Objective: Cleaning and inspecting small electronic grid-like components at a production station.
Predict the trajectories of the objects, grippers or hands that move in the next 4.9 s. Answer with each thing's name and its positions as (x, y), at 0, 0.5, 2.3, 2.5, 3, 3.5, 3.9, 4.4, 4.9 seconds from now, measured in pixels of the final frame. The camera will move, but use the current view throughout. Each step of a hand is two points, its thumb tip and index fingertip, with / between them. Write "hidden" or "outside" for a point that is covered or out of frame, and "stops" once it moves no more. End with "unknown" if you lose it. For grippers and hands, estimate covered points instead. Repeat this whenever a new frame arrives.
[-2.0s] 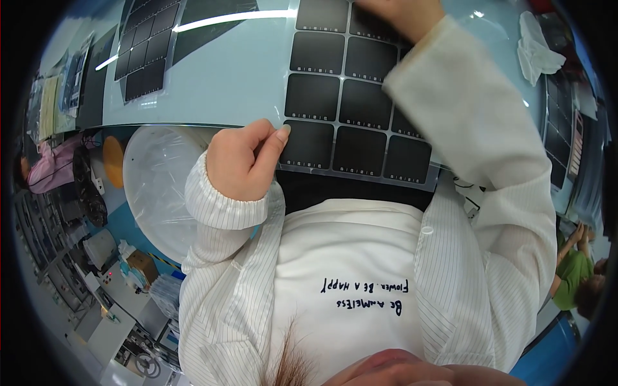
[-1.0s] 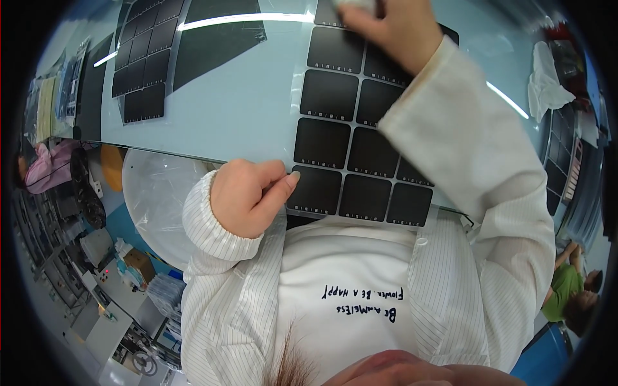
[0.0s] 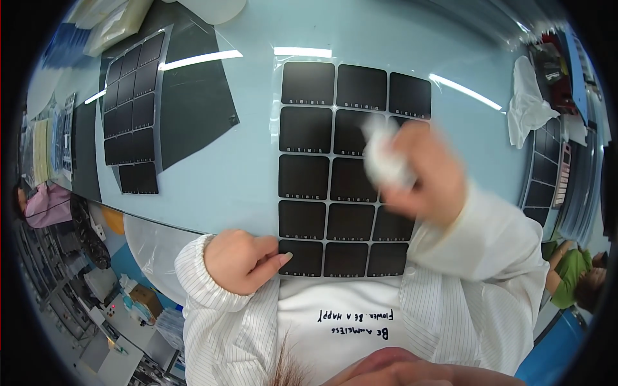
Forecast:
clear sheet of black panels: (353, 179) (354, 178) (352, 174) (353, 185) (361, 183) (370, 137) stops
small wadded white wipe: (386, 157) (304, 90) (361, 58) (322, 147) (439, 116) (481, 180) (392, 201) (405, 171) (319, 201)
left hand: (281, 260)/(259, 267) (284, 260)/(260, 267) (278, 263)/(276, 249) (290, 264)/(285, 207) (265, 205)/(254, 152) (289, 151)/(269, 106) (274, 207)/(279, 172) (261, 207)/(273, 175) (263, 205)/(272, 172)
right hand: (397, 163)/(402, 129) (302, 114)/(302, 81) (352, 71)/(361, 41) (331, 152)/(335, 122) (423, 135)/(436, 109) (467, 180)/(482, 155) (391, 212)/(396, 190) (392, 188)/(402, 165) (333, 205)/(334, 180)

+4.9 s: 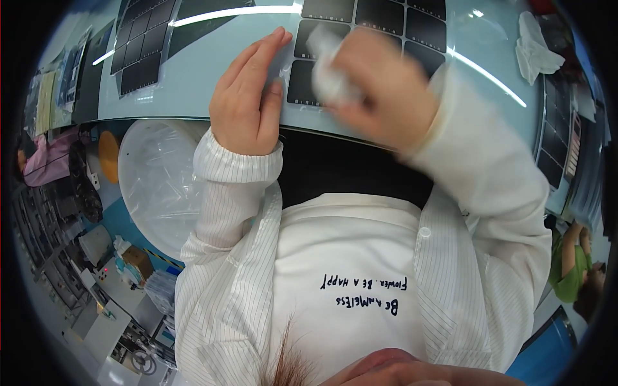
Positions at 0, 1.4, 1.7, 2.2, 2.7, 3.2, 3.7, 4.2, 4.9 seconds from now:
clear sheet of black panels: (380, 12) (380, 12) (380, 12) (380, 12) (380, 12) (380, 12) (387, 13) (355, 20) (320, 18)
small wadded white wipe: (330, 75) (298, 22) (301, 24) (444, 26) (448, 73) (506, 37) stops
left hand: (267, 82)/(284, 35) (238, 72)/(224, 31) (237, 67)/(226, 30) (231, 61)/(230, 25) (238, 24)/(265, 9) (273, 15)/(279, 8) (282, 29)/(286, 3) (242, 50)/(242, 7) (225, 56)/(231, 23)
right hand: (345, 88)/(348, 53) (294, 33)/(302, 9) (292, 38)/(298, 15) (425, 35)/(439, 21) (440, 90)/(454, 68) (508, 96)/(505, 69) (461, 85)/(449, 69) (440, 84)/(434, 69) (500, 42)/(510, 30)

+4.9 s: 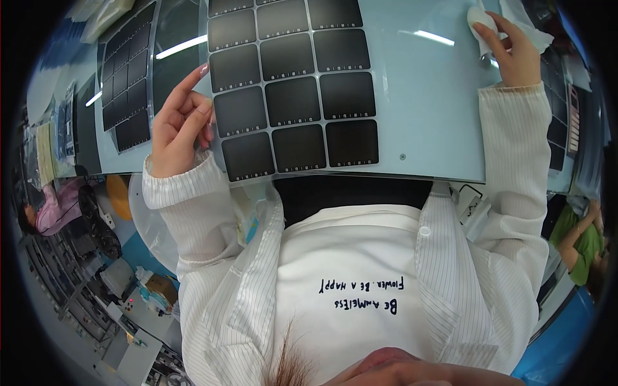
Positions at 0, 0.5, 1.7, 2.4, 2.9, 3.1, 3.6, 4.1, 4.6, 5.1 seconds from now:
clear sheet of black panels: (287, 56) (284, 56) (282, 54) (285, 56) (287, 60) (282, 68) (290, 62) stops
small wadded white wipe: (482, 23) (330, 112) (354, 61) (321, 115) outside (298, 56) outside (331, 80) (469, 4) (489, 17)
right hand: (481, 31)/(490, 15) (365, 123)/(348, 86) (362, 92)/(353, 61) (349, 125)/(336, 95) (345, 21)/outside (324, 63)/(307, 32) (328, 14)/outside (350, 113)/(333, 83) (464, 22)/outside (425, 109)/(401, 84)

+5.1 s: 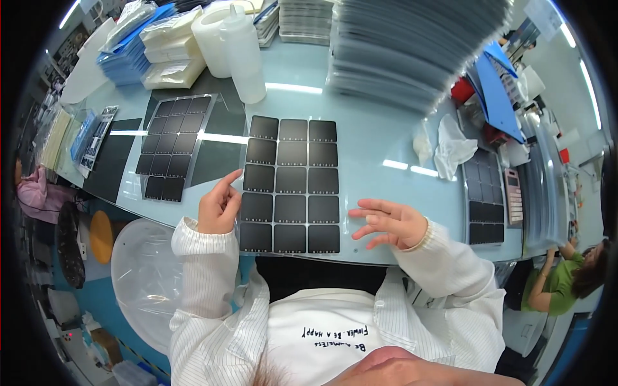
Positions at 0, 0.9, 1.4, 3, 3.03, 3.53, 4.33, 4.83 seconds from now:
clear sheet of black panels: (291, 179) (291, 182) (305, 183) (482, 192) stops
left hand: (236, 197)/(239, 174) (237, 195)/(240, 172) (235, 196)/(246, 181) (225, 185)/(235, 177) (226, 185)/(235, 177) (225, 187)/(233, 178) (232, 193)/(238, 180) (237, 193)/(243, 181)
right hand: (370, 215)/(359, 202) (341, 222)/(339, 209) (350, 249)/(351, 213) (507, 233)/(512, 225) (507, 234)/(512, 226) (509, 212)/(522, 206) (461, 163)/(470, 139) (472, 160)/(485, 138)

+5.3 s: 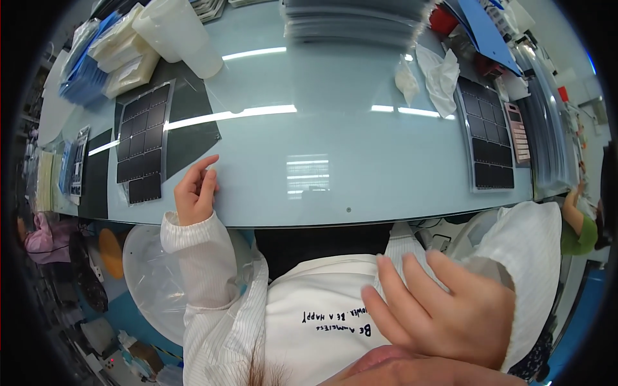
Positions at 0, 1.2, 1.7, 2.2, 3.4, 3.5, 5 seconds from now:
clear sheet of black panels: hidden hidden hidden hidden (350, 155) (350, 154) (396, 211)
left hand: (214, 170)/(218, 157) (207, 162)/(213, 158) (268, 134)/(275, 122) (300, 167)/(309, 161) (263, 79)/(341, 81) (259, 80)/(338, 80) (320, 205)/(291, 218)
right hand: (403, 319)/(383, 289) (434, 108)/(419, 65) unknown

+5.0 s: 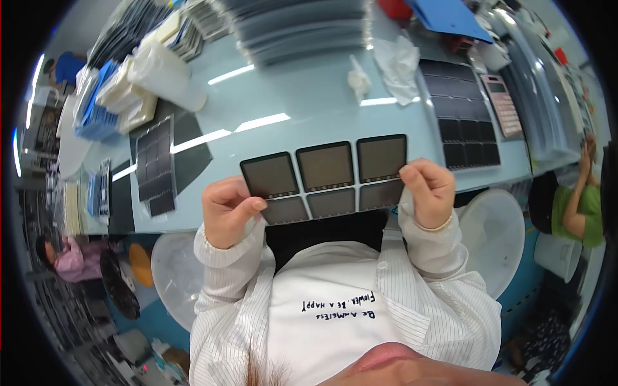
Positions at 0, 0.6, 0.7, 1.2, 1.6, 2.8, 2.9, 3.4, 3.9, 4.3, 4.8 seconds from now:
clear sheet of black panels: (331, 201) (314, 188) (312, 186) (310, 189) (304, 191) (275, 193) (273, 192) (264, 194) (263, 195) (263, 196) (270, 179)
left hand: (267, 202)/(252, 214) (240, 183)/(244, 186) (237, 181)/(242, 185) (232, 187)/(237, 191) (226, 187)/(231, 193) (200, 185)/(209, 191) (198, 185)/(207, 191) (191, 185)/(200, 191) (190, 186)/(199, 186) (191, 184)/(199, 184) (196, 197)/(221, 180)
right hand: (403, 173)/(400, 182) (398, 142)/(389, 147) (396, 141)/(388, 144) (399, 143)/(390, 143) (392, 140)/(384, 141) (355, 159)/(356, 166) (351, 160)/(354, 167) (337, 173)/(344, 175) (334, 177)/(341, 179) (333, 178)/(341, 179) (350, 140)/(347, 133)

